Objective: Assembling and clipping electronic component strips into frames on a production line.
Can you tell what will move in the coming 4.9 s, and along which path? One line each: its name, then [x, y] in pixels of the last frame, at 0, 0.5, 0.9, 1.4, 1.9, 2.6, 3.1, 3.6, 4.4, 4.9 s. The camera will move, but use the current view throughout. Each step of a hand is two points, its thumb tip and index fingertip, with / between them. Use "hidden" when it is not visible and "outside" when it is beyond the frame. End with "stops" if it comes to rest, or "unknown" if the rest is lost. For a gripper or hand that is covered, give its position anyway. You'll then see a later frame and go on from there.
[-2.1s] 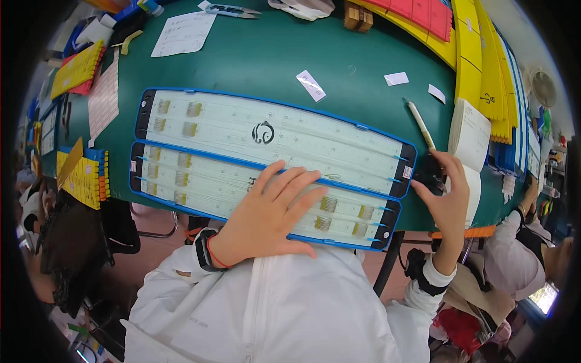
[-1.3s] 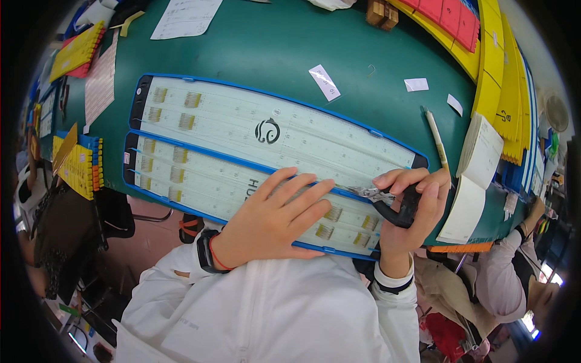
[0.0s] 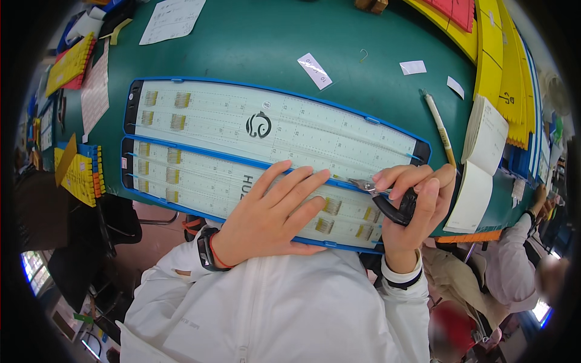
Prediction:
black-handled pliers: [390, 200] [389, 196] [445, 182] hidden hidden hidden hidden hidden hidden hidden
left hand: [319, 242]/[312, 206] [321, 240]/[307, 208] [324, 242]/[314, 207] [323, 239]/[317, 199] [326, 240]/[327, 197] [327, 220]/[326, 198] [316, 197]/[310, 167] unknown
right hand: [436, 182]/[423, 187] [442, 186]/[428, 189] [437, 185]/[442, 172] [380, 64]/[376, 55] [383, 63]/[383, 60] [409, 156]/[403, 146] [366, 110]/[357, 98] [376, 134]/[370, 113] [391, 141]/[387, 115] [405, 169]/[403, 150]

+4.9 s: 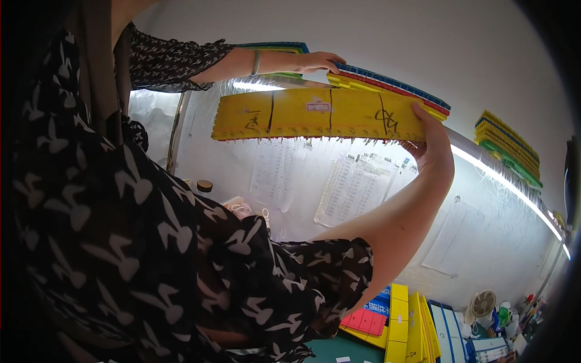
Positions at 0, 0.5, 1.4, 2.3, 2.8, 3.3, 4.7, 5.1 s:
left hand: [408, 129]/[412, 113] outside [501, 240]/[523, 188] [400, 59]/[426, 14] [492, 241]/[539, 219] [417, 336]/[455, 336] outside outside

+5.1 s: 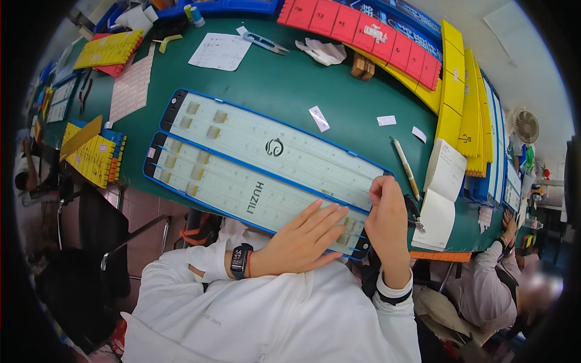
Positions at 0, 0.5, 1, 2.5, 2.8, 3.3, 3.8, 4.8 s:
black-handled pliers: [413, 214] [413, 214] [398, 213] [405, 210] stops
left hand: [338, 254]/[340, 227] [345, 257]/[344, 214] [326, 256]/[334, 208] [330, 256]/[333, 209] [329, 253]/[333, 208] [329, 254]/[331, 210] [326, 252]/[328, 210] [337, 259]/[332, 223]
right hand: [381, 200]/[377, 190] [368, 210]/[370, 197] [375, 213]/[401, 189] [429, 279]/[452, 225] [428, 311]/[491, 295] [484, 267]/[541, 232] outside/[263, 348] [386, 213]/[415, 188]

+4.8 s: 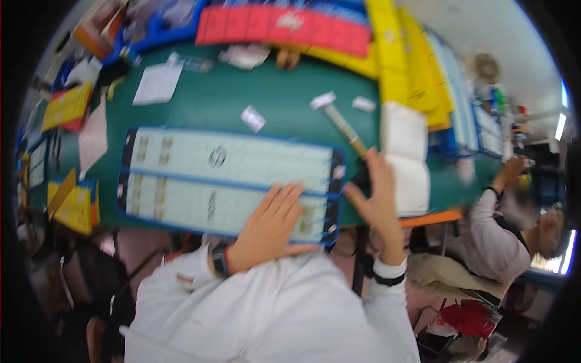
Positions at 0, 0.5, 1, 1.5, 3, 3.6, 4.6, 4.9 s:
black-handled pliers: [361, 177] [364, 183] [345, 182] [348, 175] [346, 175] [348, 174] stops
left hand: [311, 251]/[293, 217] [308, 245]/[288, 214] [313, 247]/[293, 217] [316, 241]/[295, 209] [316, 242]/[293, 211] [314, 241]/[293, 209] [314, 245]/[295, 202] [314, 245]/[297, 202]
right hand: [347, 192]/[370, 158] [361, 184]/[377, 154] [372, 165]/[362, 166] [379, 162]/[365, 163] [376, 164]/[365, 166] stops

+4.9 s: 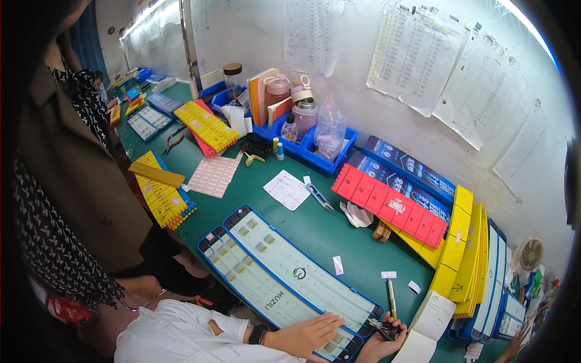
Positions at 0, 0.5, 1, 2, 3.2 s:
black-handled pliers: [385, 329] [384, 328] [385, 332] [385, 340] outside
long blue printed case: [399, 186] [399, 186] [399, 186] [404, 190] [371, 323]
left hand: outside/[335, 330] [325, 362]/[336, 331] [259, 257]/[265, 255] [376, 177]/[379, 166] [284, 349]/[313, 293]
right hand: [405, 328]/[398, 328] [404, 327]/[396, 325] [406, 324]/[399, 324] [382, 332]/[391, 330] [359, 349]/[387, 289]

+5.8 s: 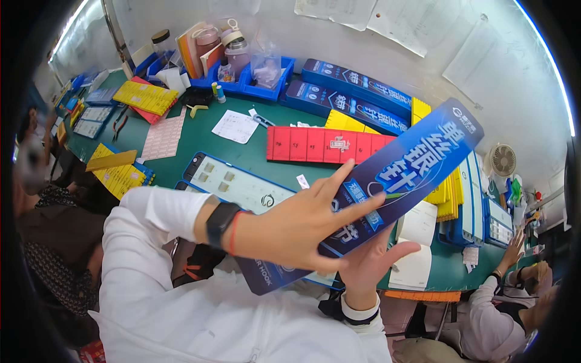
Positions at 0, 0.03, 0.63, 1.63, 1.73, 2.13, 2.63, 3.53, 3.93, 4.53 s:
long blue printed case: [372, 195] [375, 193] [357, 103] [344, 99] stops
long blue printed case: [358, 82] [358, 82] [358, 82] [364, 65] [357, 51] [367, 245] [344, 252] [342, 226] [332, 221] [260, 153]
left hand: [337, 262]/[373, 187] [343, 256]/[379, 179] [321, 105]/[355, 91] [351, 76]/[360, 51] [349, 66]/[357, 35] [288, 290]/[318, 222] [279, 268]/[307, 223] [234, 159]/[281, 185] [251, 190]/[278, 205] [243, 199]/[258, 135]
right hand: [422, 247]/[390, 189] [421, 247]/[393, 190] [416, 264]/[406, 233] [411, 284]/[397, 251] [405, 286]/[390, 252] [346, 280]/[377, 213] [334, 284]/[351, 229] [344, 300]/[341, 251] [337, 289]/[332, 247] [341, 258]/[364, 223]

